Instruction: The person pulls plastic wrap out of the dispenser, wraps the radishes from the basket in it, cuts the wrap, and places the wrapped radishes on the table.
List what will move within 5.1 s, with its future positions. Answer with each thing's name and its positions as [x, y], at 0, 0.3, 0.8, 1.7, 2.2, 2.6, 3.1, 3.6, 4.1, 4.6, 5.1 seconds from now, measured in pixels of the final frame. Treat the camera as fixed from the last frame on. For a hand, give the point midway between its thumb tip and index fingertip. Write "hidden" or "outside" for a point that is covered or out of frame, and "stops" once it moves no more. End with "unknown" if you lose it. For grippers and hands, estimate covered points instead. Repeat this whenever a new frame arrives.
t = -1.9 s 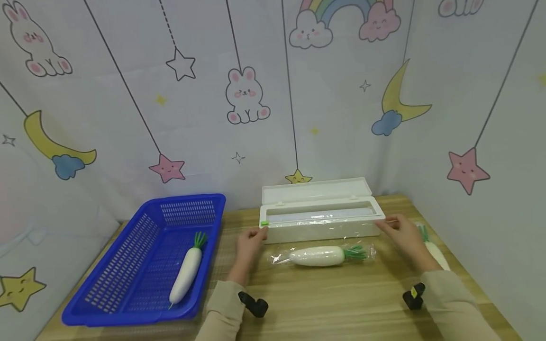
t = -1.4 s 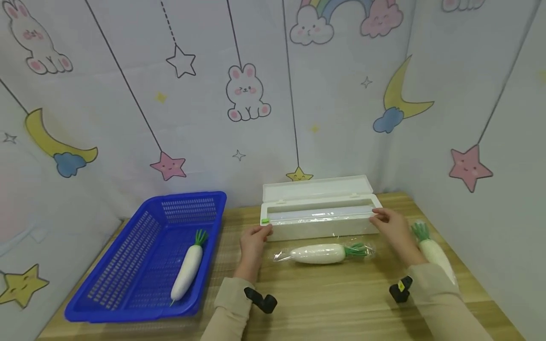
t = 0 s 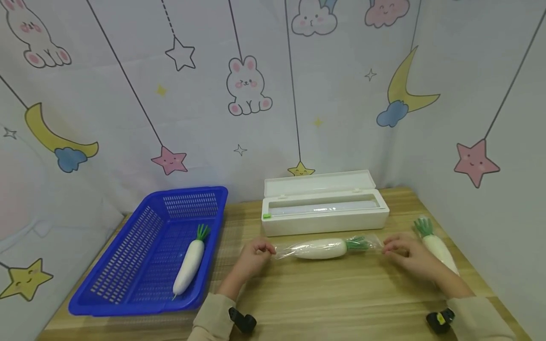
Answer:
white radish wrapped in plastic film: [326, 248] [326, 248] [326, 248] [326, 249] [326, 250] [331, 248] [346, 262] [385, 263] [407, 260] [413, 261] [407, 259]
left hand: [267, 252] [269, 255] [273, 236] [283, 258] [283, 253] [285, 249] [302, 275] [356, 298] [404, 302] [414, 301] [403, 298]
right hand: [376, 251] [375, 252] [371, 230] [359, 243] [368, 244] [374, 238] [380, 235] [394, 221] [392, 211] [394, 212] [395, 204]

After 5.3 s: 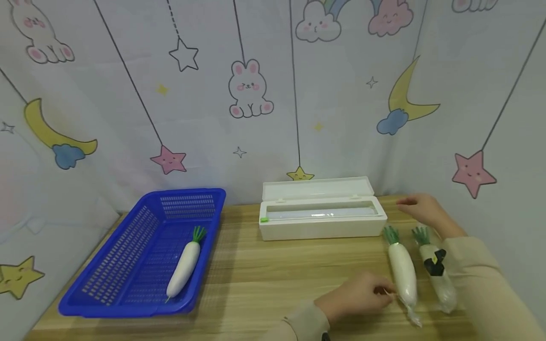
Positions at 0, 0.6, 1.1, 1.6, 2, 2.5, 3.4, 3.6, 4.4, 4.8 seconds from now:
sheet of clear plastic wrap: hidden hidden hidden [322, 217] [322, 215] [321, 212] [322, 208] [321, 207] [321, 198] [318, 194]
left hand: [386, 292] [295, 217] [269, 215] [271, 219] [271, 218] [270, 210] [267, 196] [267, 192] [262, 177] [260, 169]
right hand: [390, 203] [371, 195] [365, 211] [362, 215] [362, 214] [361, 207] [361, 193] [362, 190] [364, 171] [364, 162]

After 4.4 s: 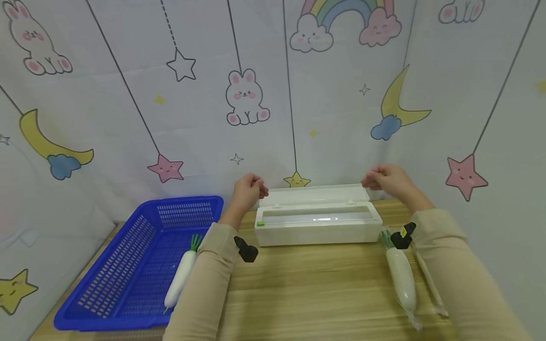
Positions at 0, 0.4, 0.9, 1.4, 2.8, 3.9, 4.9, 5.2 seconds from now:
sheet of clear plastic wrap: [317, 203] [315, 199] [317, 193] [318, 187] [323, 174] [334, 250] [325, 281] [326, 283]
left hand: [259, 182] [257, 175] [256, 163] [256, 153] [251, 131] [254, 258] outside outside
right hand: [359, 176] [359, 167] [362, 155] [366, 142] [388, 122] [438, 262] outside outside

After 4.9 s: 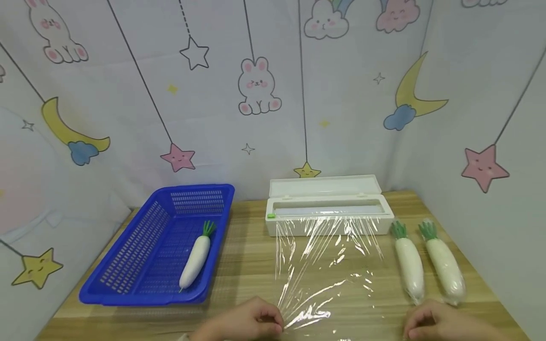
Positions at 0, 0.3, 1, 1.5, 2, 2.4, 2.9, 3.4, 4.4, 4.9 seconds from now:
white radish with green leaves: [196, 258] [196, 258] [196, 258] [196, 258] [196, 258] [199, 255] [199, 252] [197, 210] [326, 251] [341, 291]
left hand: [276, 329] [281, 331] [234, 234] [201, 204] [196, 234] [196, 246] [198, 249] [193, 205] [318, 253] [334, 289]

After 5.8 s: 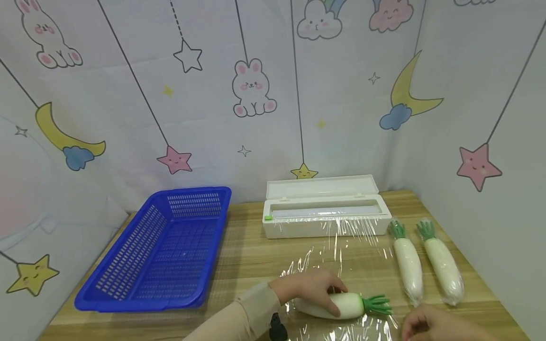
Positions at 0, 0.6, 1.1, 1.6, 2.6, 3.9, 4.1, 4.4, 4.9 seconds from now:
left hand: [337, 302] [317, 290] [281, 315] [280, 340] [278, 329] [278, 283] [277, 288] [278, 293] [291, 279]
right hand: [401, 340] [401, 339] [400, 338] [401, 337] [402, 324] [381, 279] [382, 285] [381, 288] [366, 270]

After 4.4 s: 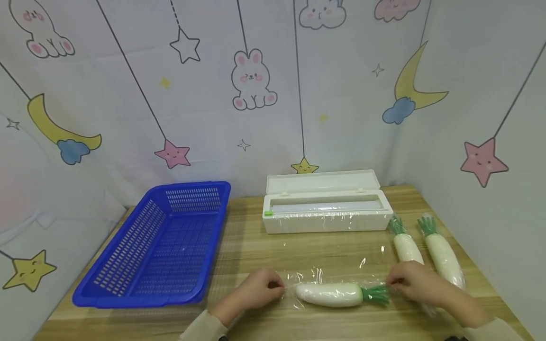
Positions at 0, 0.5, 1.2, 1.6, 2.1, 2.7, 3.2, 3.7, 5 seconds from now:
white radish with green leaves: [337, 295] [337, 295] [336, 291] [335, 282] [333, 273] [331, 264] [329, 260] [328, 252] [320, 245]
sheet of clear plastic wrap: [334, 261] [333, 261] [332, 258] [331, 253] [330, 249] [329, 244] [329, 241] [329, 236] [318, 230]
left hand: [278, 289] [292, 275] [320, 299] [318, 285] [317, 274] [316, 265] [313, 258] [312, 252] [289, 223]
right hand: [382, 284] [368, 266] [339, 294] [336, 280] [334, 270] [332, 261] [331, 255] [329, 250] [320, 223]

